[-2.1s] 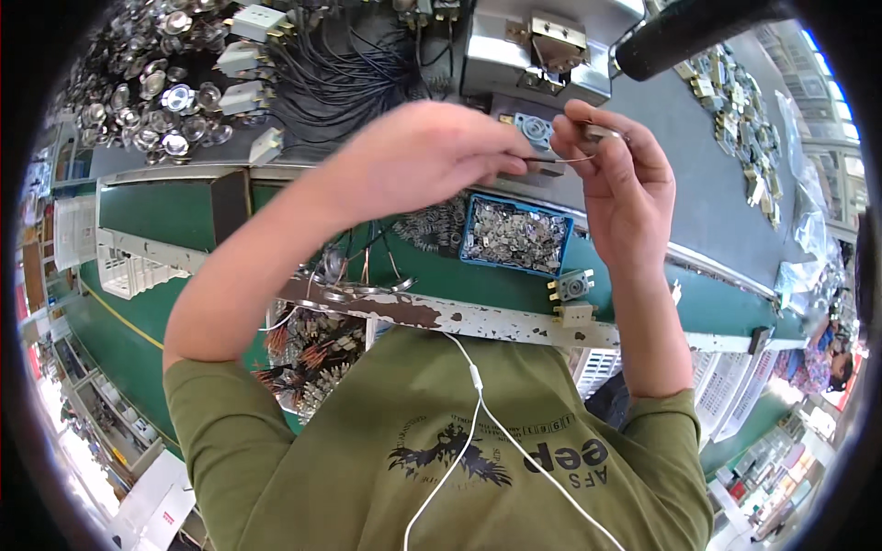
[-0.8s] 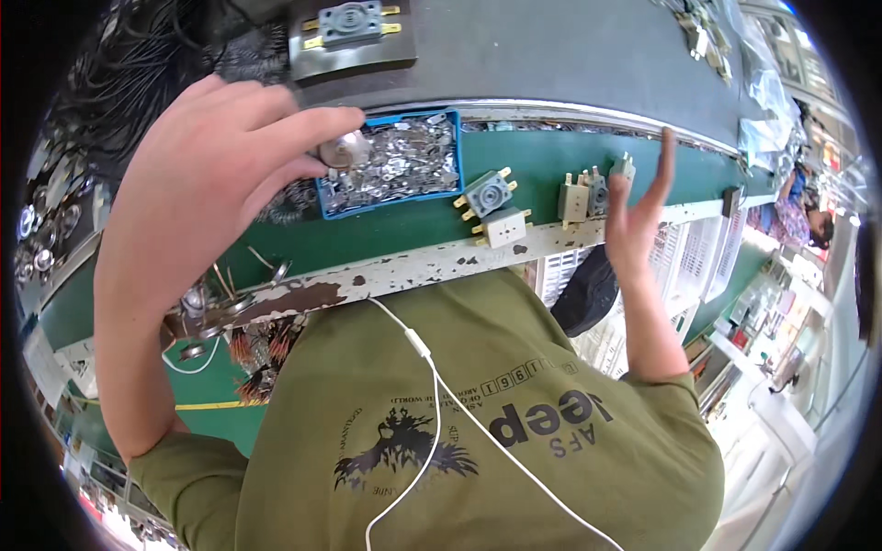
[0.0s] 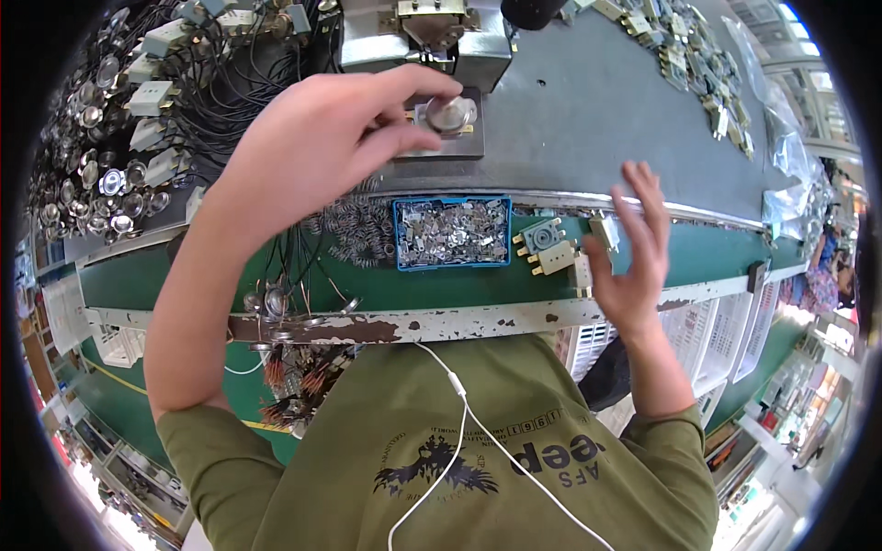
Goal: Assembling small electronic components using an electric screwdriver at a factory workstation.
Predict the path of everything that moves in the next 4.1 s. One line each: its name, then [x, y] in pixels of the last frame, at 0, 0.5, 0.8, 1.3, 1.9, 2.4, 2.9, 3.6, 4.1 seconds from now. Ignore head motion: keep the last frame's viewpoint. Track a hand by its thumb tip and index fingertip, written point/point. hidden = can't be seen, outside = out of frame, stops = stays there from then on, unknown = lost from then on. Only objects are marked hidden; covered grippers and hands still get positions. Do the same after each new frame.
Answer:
black electric screwdriver: [532, 10] outside outside outside outside outside outside [589, 1] [505, 56]
left hand: [420, 145]/[445, 103] [417, 136]/[442, 99] [419, 141]/[438, 101] [422, 140]/[433, 108] [423, 140]/[437, 111] [429, 136]/[438, 102] [425, 137]/[433, 103] [426, 137]/[437, 105] [413, 126]/[421, 94]

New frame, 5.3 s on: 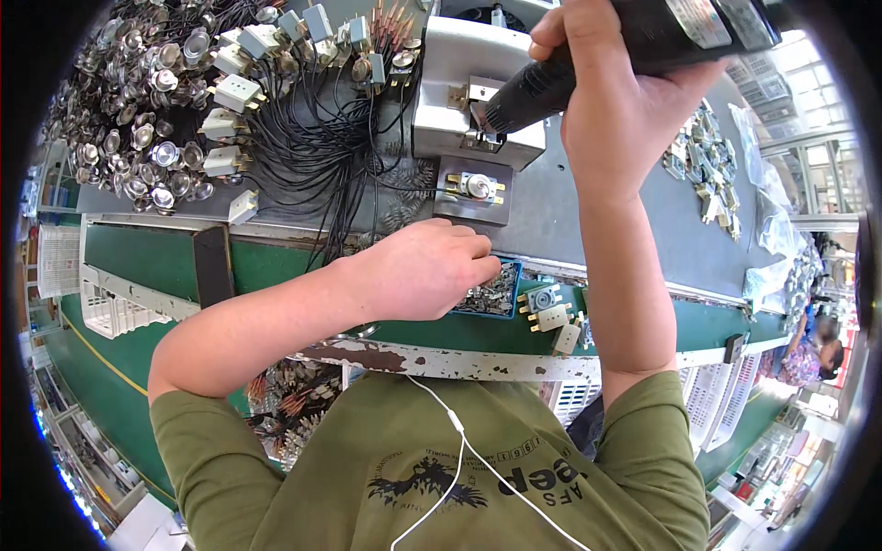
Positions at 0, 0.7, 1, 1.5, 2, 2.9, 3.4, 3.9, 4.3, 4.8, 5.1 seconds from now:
metal sensor disc with black lead: [478, 185] [477, 185] [472, 187] [470, 191] [478, 184] [461, 208] hidden hidden hidden hidden hidden
grey and cream thermostat housing: [475, 190] [475, 190] [475, 190] [475, 190] [475, 190] [476, 213] [260, 56] hidden hidden hidden [255, 71]
black electric screwdriver: [613, 52] [563, 65] [586, 115] [547, 86] [492, 137] [587, 106] [602, 102] stops
grey and cream thermostat housing: hidden hidden hidden hidden hidden hidden hidden [661, 181] [715, 256] [637, 357] [694, 375]
left hand: [461, 284]/[472, 276] [454, 195]/[448, 188] [453, 198]/[450, 187] [438, 203]/[440, 195] [449, 197]/[438, 169] [450, 230]/[474, 199] [250, 74]/[249, 34] [271, 78]/[274, 38] [385, 203]/[384, 194] [387, 194]/[385, 190] [388, 209]/[389, 201]
right hand: outside outside [544, 14]/outside [522, 9]/outside [435, 56]/outside [581, 3]/outside [689, 145]/[706, 126] [657, 187]/[669, 173] [695, 276]/[729, 202] [634, 324]/[636, 222] [626, 366]/[667, 290]

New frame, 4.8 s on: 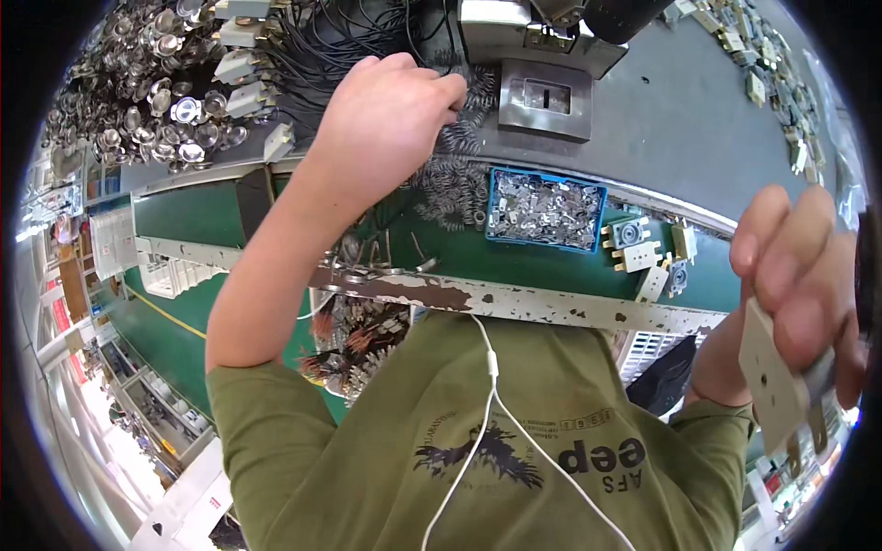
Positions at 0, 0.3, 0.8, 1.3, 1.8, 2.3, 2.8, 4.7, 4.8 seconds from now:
grey and cream thermostat housing: [783, 379] hidden [811, 436] [806, 449] [812, 448] [667, 135] [586, 112] [555, 107] [555, 107]
left hand: [444, 118]/[441, 112] [447, 134]/[447, 125] [443, 130]/[448, 110] [443, 130]/[451, 110] [442, 140]/[453, 116] [445, 118]/[452, 93] [418, 98]/[429, 66] [539, 108]/[540, 97] [539, 109]/[540, 96]

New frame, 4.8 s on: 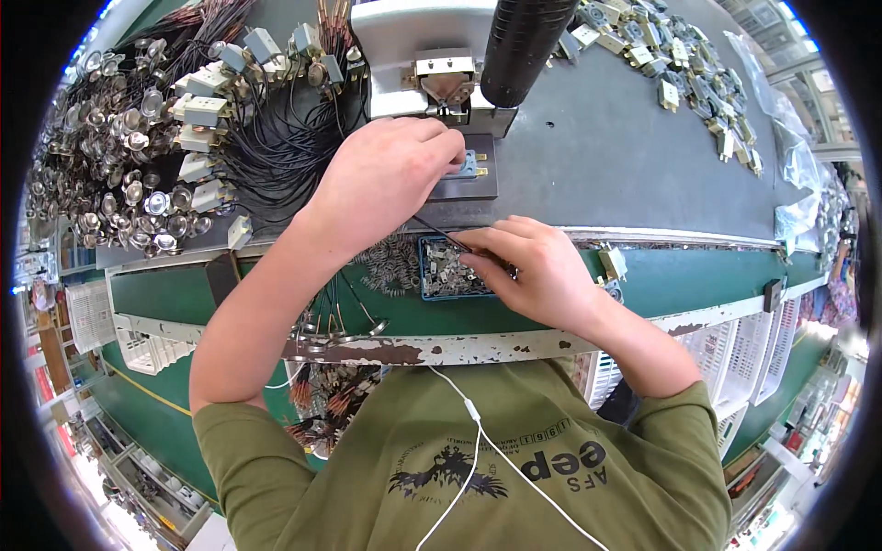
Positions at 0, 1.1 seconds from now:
metal sensor disc with black lead: [510, 269] [481, 199]
left hand: [448, 169]/[447, 158] [404, 208]/[419, 196]
right hand: [471, 262]/[459, 237] [487, 178]/[464, 174]

